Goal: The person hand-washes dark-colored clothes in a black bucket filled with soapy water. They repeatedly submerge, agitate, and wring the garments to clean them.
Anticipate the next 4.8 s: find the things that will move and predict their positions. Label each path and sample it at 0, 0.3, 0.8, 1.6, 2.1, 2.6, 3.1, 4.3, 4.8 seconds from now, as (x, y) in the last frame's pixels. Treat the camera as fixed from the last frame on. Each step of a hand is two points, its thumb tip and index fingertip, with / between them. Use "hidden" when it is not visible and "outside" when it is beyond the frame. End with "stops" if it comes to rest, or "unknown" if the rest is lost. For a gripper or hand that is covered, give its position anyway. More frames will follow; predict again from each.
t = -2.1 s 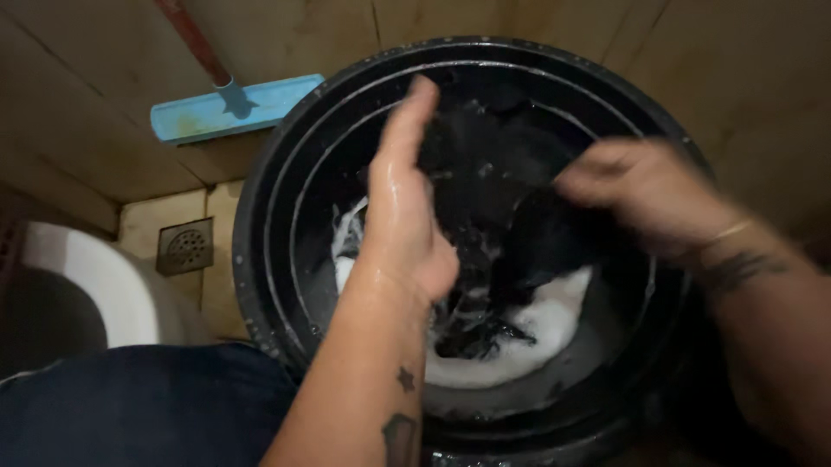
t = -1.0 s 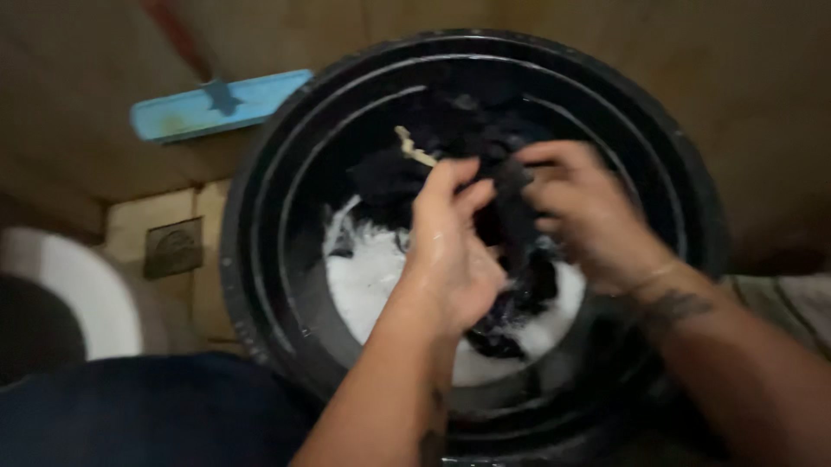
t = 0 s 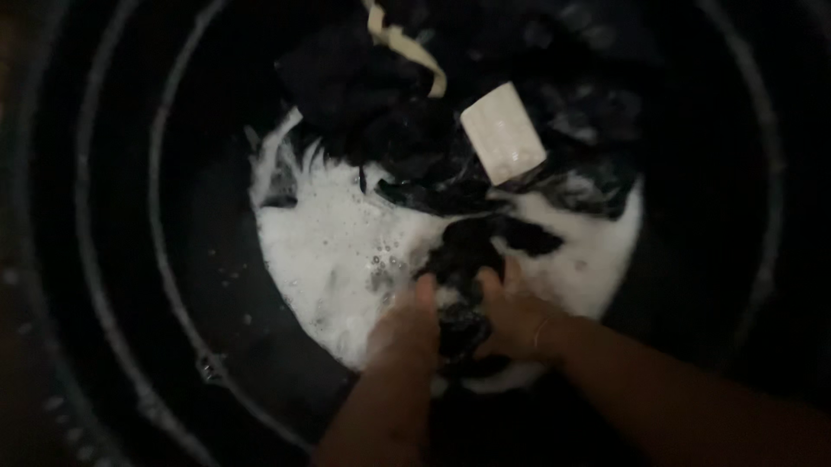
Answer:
wet black garment: (464, 283) (449, 303) (457, 321) hidden hidden (564, 242) hidden (598, 223) (508, 275)
left hand: (441, 352)/(426, 289) (437, 340)/(424, 290) (428, 330)/(416, 283) unknown
right hand: (470, 352)/(481, 268) (496, 347)/(491, 334) (505, 343)/(517, 323) unknown

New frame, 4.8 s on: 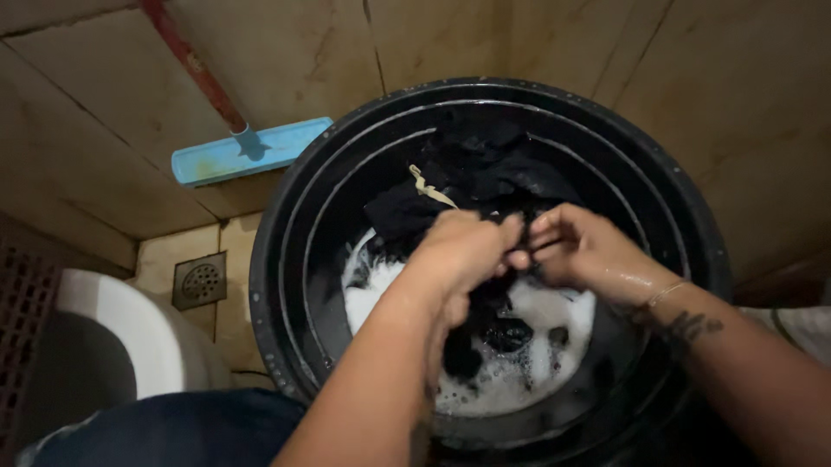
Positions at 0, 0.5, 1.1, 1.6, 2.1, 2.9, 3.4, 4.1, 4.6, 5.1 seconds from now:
wet black garment: (491, 285) (516, 251) (504, 243) (548, 232) (539, 225) (527, 299) (550, 244) (527, 217) (583, 246) (530, 219)
left hand: (512, 230)/(515, 247) (425, 194)/(457, 196) (505, 217)/(517, 218) (491, 231)/(467, 211) (453, 154)/(487, 159) (573, 308)/(550, 287) (490, 137)/(559, 163) (498, 208)/(524, 240) (568, 298)/(480, 257) (532, 185)/(557, 184)
right hand: (536, 272)/(518, 238) (572, 216)/(550, 188) (485, 221)/(501, 231) (671, 128)/(647, 149) (567, 178)/(558, 165) (490, 233)/(496, 232) (651, 173)/(553, 198) (492, 222)/(493, 186) (597, 151)/(610, 162) (589, 145)/(538, 149)

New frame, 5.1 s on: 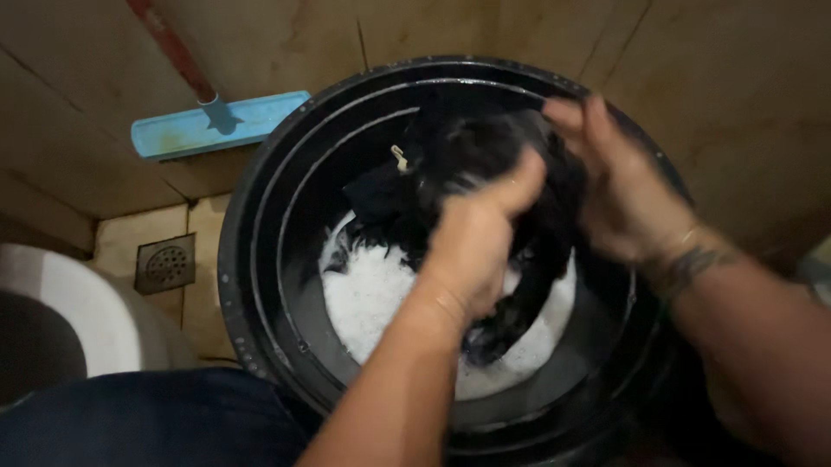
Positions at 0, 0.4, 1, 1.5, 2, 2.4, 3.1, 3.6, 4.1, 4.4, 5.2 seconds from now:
wet black garment: (513, 195) (489, 145) (513, 232) (510, 230) (490, 257) (487, 204) (482, 239) (493, 300) (507, 242) (492, 288) (530, 232)
left hand: (517, 157)/(541, 159) (362, 101)/(417, 74) (487, 225)/(503, 233) (418, 163)/(449, 161) (451, 150)/(515, 162) (346, 145)/(413, 120) (496, 209)/(511, 217) (604, 259)/(567, 269) (432, 242)/(431, 260) (441, 230)/(452, 227) (490, 170)/(492, 190)
right hand: (577, 114)/(523, 120) (525, 269)/(515, 257) (497, 191)/(500, 210) (542, 182)/(532, 230) (494, 238)/(483, 222) (543, 255)/(519, 274) (484, 193)/(496, 210) (504, 282)/(509, 239) (582, 168)/(576, 188) (539, 203)/(511, 206) (552, 188)/(518, 140)

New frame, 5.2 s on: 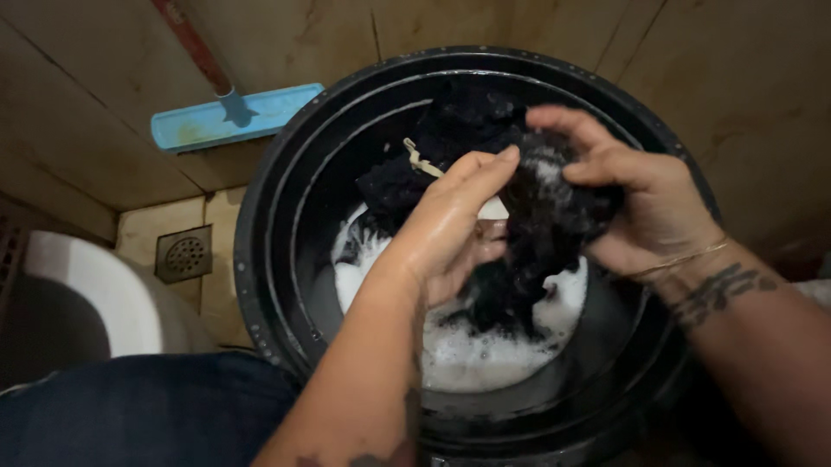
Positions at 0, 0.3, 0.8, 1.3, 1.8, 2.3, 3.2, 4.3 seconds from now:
wet black garment: (545, 221) (513, 252) (497, 304) (492, 325) (481, 339) (478, 323) (468, 301) (477, 300)
left hand: (505, 158)/(507, 179) (496, 190)/(501, 167) (466, 266)/(438, 271) (475, 364)/(465, 315) (461, 357)/(459, 327) (444, 343)/(443, 341) (387, 289)/(384, 233) (461, 198)/(435, 183)
right hand: (568, 174)/(533, 127) (529, 214)/(512, 203) (549, 281)/(532, 283) (530, 359)/(521, 302) (487, 376)/(492, 325) (507, 356)/(513, 337) (580, 248)/(536, 211) (492, 262)/(486, 242)

